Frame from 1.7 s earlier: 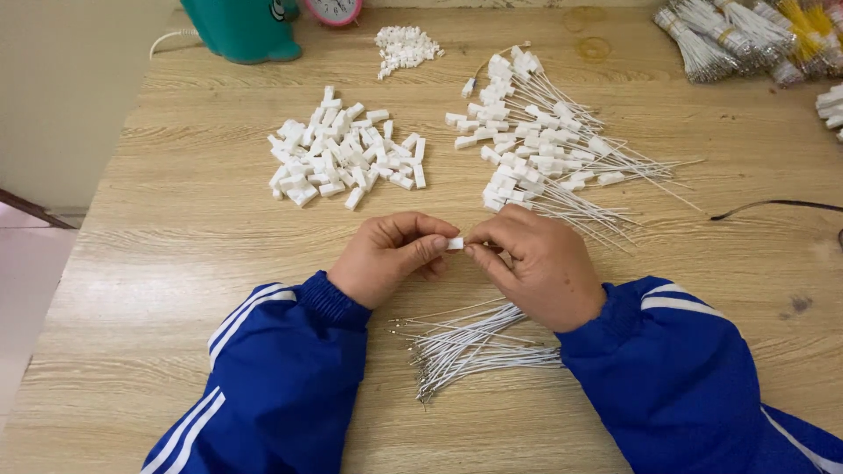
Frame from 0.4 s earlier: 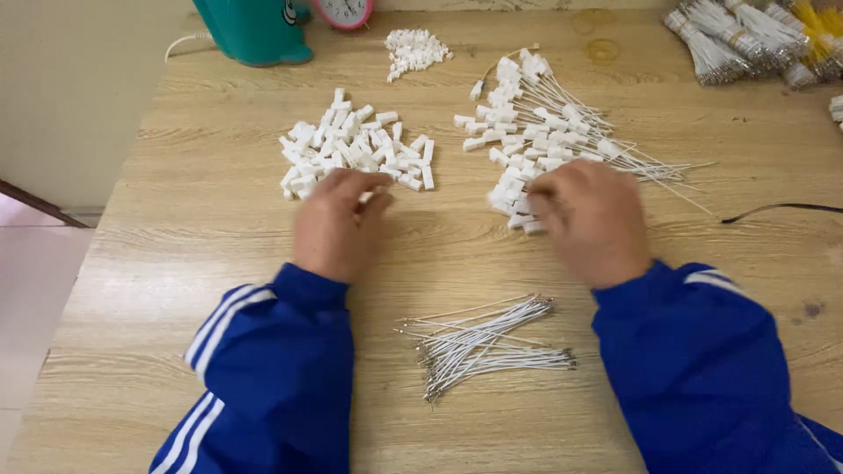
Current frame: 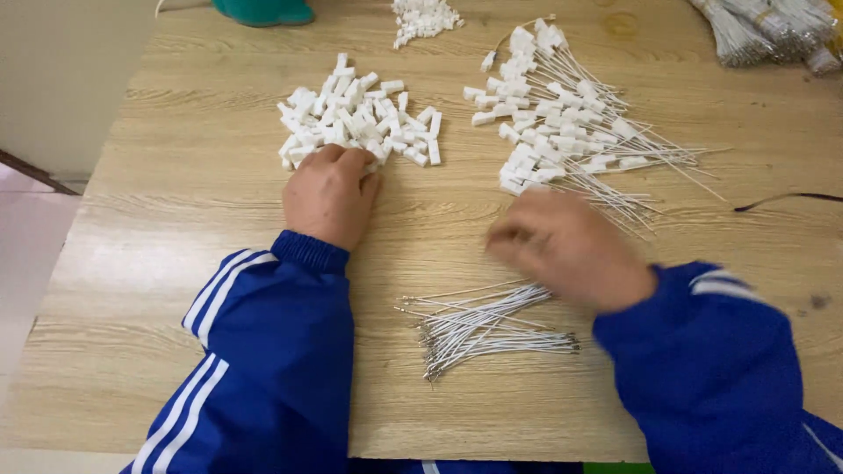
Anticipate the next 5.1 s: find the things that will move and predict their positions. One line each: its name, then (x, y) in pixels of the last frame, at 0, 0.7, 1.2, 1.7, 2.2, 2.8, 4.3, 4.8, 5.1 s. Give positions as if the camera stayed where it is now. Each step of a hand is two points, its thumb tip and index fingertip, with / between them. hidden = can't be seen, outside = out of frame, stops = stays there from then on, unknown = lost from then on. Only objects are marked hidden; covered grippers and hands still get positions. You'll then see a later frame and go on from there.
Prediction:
white plastic connector housing: (371, 167) (440, 198) (450, 205) (445, 197) (450, 208) (461, 208) (473, 212) stops
white wire with metal terminal: hidden hidden (497, 214) (498, 212) (514, 218) stops
left hand: (373, 177)/(368, 163) (433, 211)/(444, 182) (453, 218)/(457, 193) (452, 209)/(456, 182) (448, 209)/(453, 189) (452, 205)/(452, 199) (458, 211)/(458, 205) stops
right hand: (491, 244)/(490, 244) (457, 294)/(473, 286) (508, 218)/(504, 214) (508, 213)/(502, 212) (503, 217)/(499, 214) (504, 212)/(497, 209) (502, 219)/(498, 217) (497, 219)/(497, 222) (504, 216)/(504, 217)

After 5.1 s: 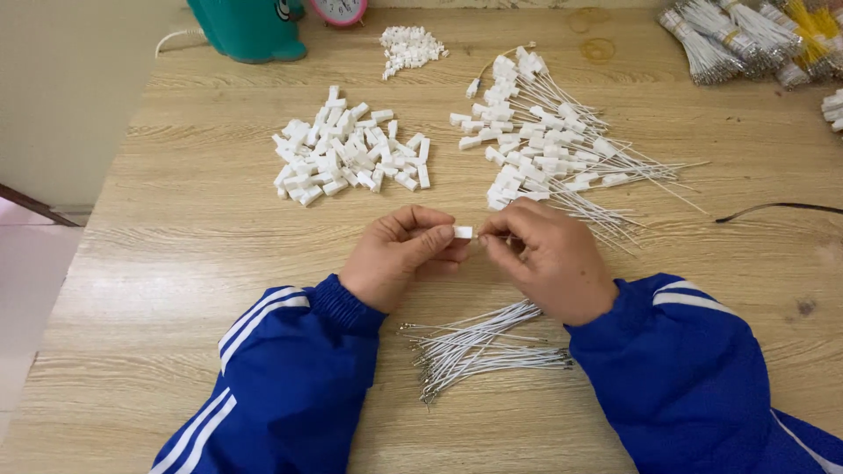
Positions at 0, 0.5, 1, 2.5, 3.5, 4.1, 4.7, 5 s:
white plastic connector housing: (462, 232) (511, 194) hidden hidden hidden hidden hidden hidden
white wire with metal terminal: (497, 237) (539, 194) hidden hidden hidden hidden hidden hidden
white plastic connector housing: (424, 176) (428, 187) (433, 196) (440, 226) (438, 223) (447, 228) stops
left hand: (449, 230)/(449, 224) (426, 180)/(427, 178) (431, 201)/(432, 191) (438, 235)/(443, 216) (442, 234)/(444, 211) (437, 226)/(442, 213) (438, 232)/(447, 213) (443, 237)/(450, 218)
right hand: (487, 236)/(487, 237) (527, 201)/(528, 185) (446, 327)/(458, 321) (502, 237)/(498, 230) (495, 237)/(496, 233) stops

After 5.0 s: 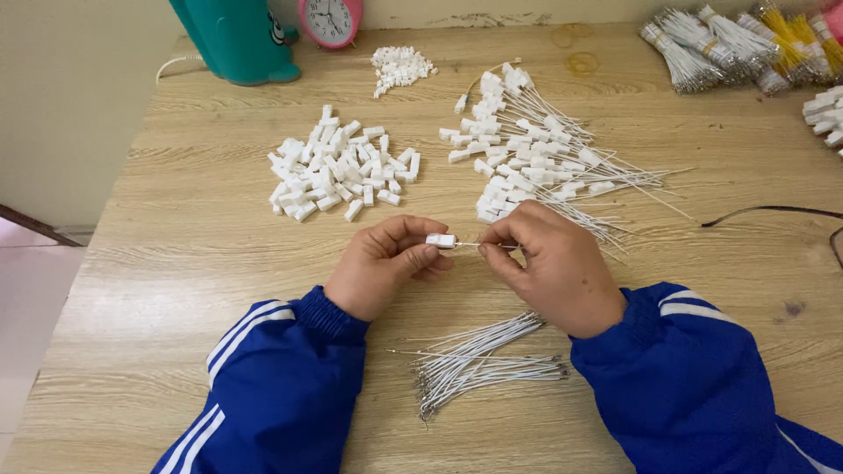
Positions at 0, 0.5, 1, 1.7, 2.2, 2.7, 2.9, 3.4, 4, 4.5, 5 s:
white plastic connector housing: (441, 241) (441, 242) (446, 247) (446, 246) (445, 247) (447, 251) (447, 251) (499, 206) hidden hidden hidden
white wire with metal terminal: (504, 246) (500, 248) (495, 254) (500, 251) (491, 250) (487, 255) (488, 256) (523, 207) hidden hidden hidden
white plastic connector housing: (389, 198) (389, 198) (389, 198) (389, 198) (389, 198) (389, 198) (389, 198) (389, 198) hidden hidden (425, 237)
left hand: (435, 249)/(442, 230) (438, 252)/(442, 232) (444, 257)/(447, 239) (449, 257)/(449, 239) (448, 257)/(446, 240) (451, 259)/(448, 241) (453, 260)/(449, 245) (396, 215)/(397, 190) (398, 217)/(393, 214) (406, 222)/(407, 219) (430, 242)/(434, 225)
right hand: (488, 244)/(490, 247) (485, 246)/(487, 249) (473, 252)/(469, 249) (482, 249)/(479, 244) (477, 253)/(477, 246) (473, 255)/(477, 257) (472, 255)/(478, 257) (521, 203)/(524, 197) (431, 338)/(438, 333) (414, 362)/(426, 353) (475, 263)/(466, 259)

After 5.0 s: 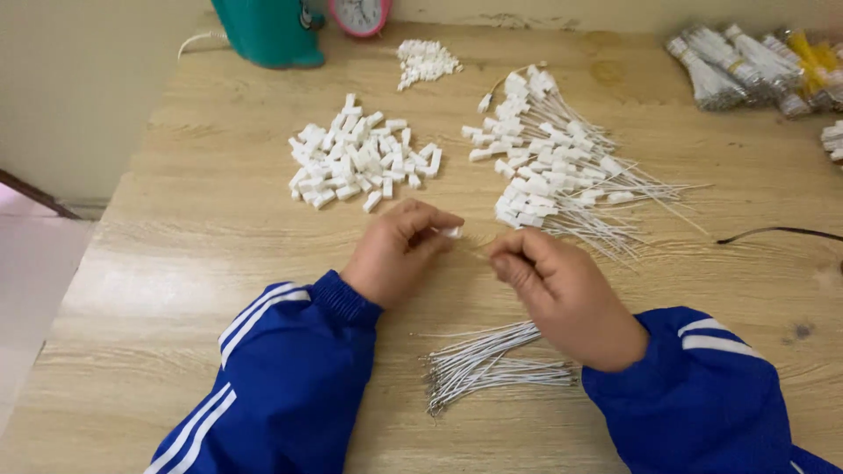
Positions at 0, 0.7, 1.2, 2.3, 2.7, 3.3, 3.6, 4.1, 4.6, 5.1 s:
white plastic connector housing: (450, 232) (460, 238) (464, 243) (468, 253) (468, 256) (531, 203) hidden hidden hidden hidden
white wire with metal terminal: (487, 257) (519, 249) (522, 251) (513, 261) (505, 262) (561, 200) hidden hidden hidden hidden
white plastic connector housing: (371, 201) (371, 201) (371, 201) (371, 201) (371, 201) hidden hidden hidden (441, 220) (453, 224)
white wire with metal terminal: hidden hidden hidden hidden hidden hidden hidden hidden (478, 254) (516, 240)
left hand: (450, 238)/(456, 220) (457, 253)/(458, 227) (457, 254)/(461, 231) (465, 266)/(471, 247) (468, 265)/(474, 248) (388, 197)/(385, 176) (378, 191)/(373, 177) (384, 204)/(381, 188) (442, 220)/(446, 202) (446, 218)/(450, 208)
right hand: (499, 262)/(489, 257) (507, 244)/(506, 245) (508, 247)/(507, 246) (492, 258)/(499, 261) (493, 260)/(496, 260) (553, 201)/(556, 193) (473, 308)/(477, 301) (444, 339)/(453, 329) (488, 263)/(481, 261) (498, 236)/(495, 231)

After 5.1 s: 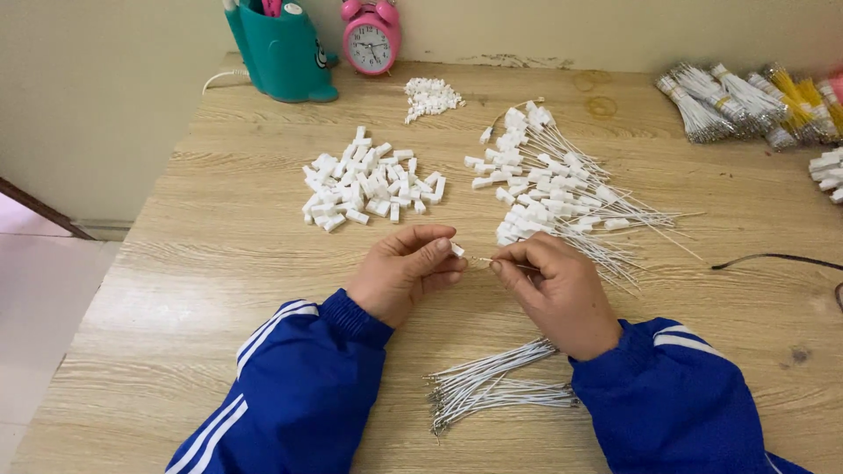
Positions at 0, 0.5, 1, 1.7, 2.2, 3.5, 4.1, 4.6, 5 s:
white plastic connector housing: (454, 249) (458, 256) (464, 267) (472, 278) (465, 265) (465, 264) (473, 275) (503, 235) hidden
white wire with metal terminal: (514, 265) (513, 267) (519, 263) (507, 271) (509, 268) (507, 275) (505, 283) (529, 241) hidden
left hand: (448, 244)/(452, 234) (452, 248)/(455, 244) (459, 253)/(465, 257) (469, 268)/(468, 271) (459, 250)/(465, 254) (459, 254)/(461, 256) (468, 261)/(467, 262) (435, 234)/(424, 216) (401, 218)/(398, 214)
right hand: (497, 261)/(494, 256) (492, 266)/(488, 254) (502, 262)/(498, 260) (488, 272)/(481, 265) (495, 265)/(491, 262) (494, 274)/(495, 271) (488, 279)/(493, 280) (522, 242)/(521, 237) (469, 333)/(469, 327)

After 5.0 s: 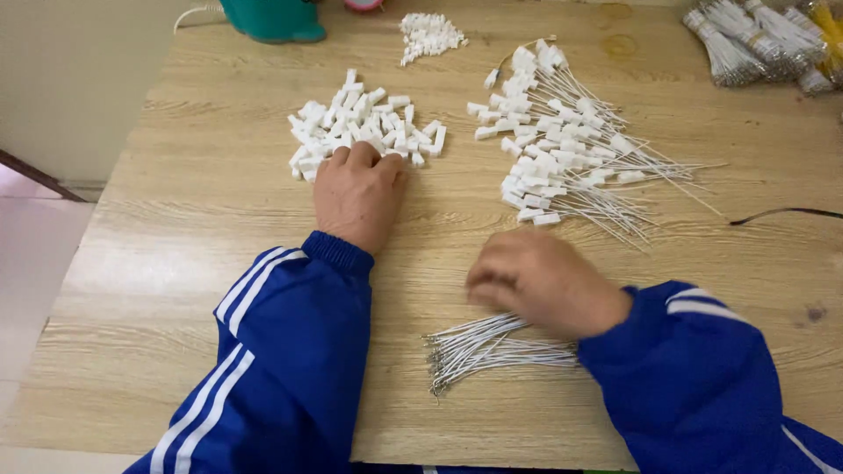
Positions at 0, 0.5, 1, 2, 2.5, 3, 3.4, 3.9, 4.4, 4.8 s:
white plastic connector housing: hidden hidden (443, 202) hidden hidden (463, 213) (470, 218) (474, 221) (475, 221) (477, 228)
white wire with metal terminal: hidden hidden (490, 232) (521, 231) (515, 230) (515, 224) (516, 223) (516, 228) (522, 227) (513, 235)
left hand: (398, 171)/(395, 167) (397, 176)/(399, 179) (431, 211)/(451, 188) (465, 224)/(466, 219) (473, 230)/(475, 228) (455, 208)/(467, 197) (459, 208)/(469, 203) (463, 214)/(466, 211) (467, 215)/(470, 213) (470, 219)/(470, 217)
right hand: (472, 293)/(472, 287) (455, 329)/(468, 325) (497, 234)/(488, 233) (504, 228)/(496, 222) (499, 226)/(493, 224) (506, 222)/(499, 221) (504, 223)/(502, 223) (503, 227)/(502, 227) (510, 225)/(508, 223) (500, 235)/(503, 234)

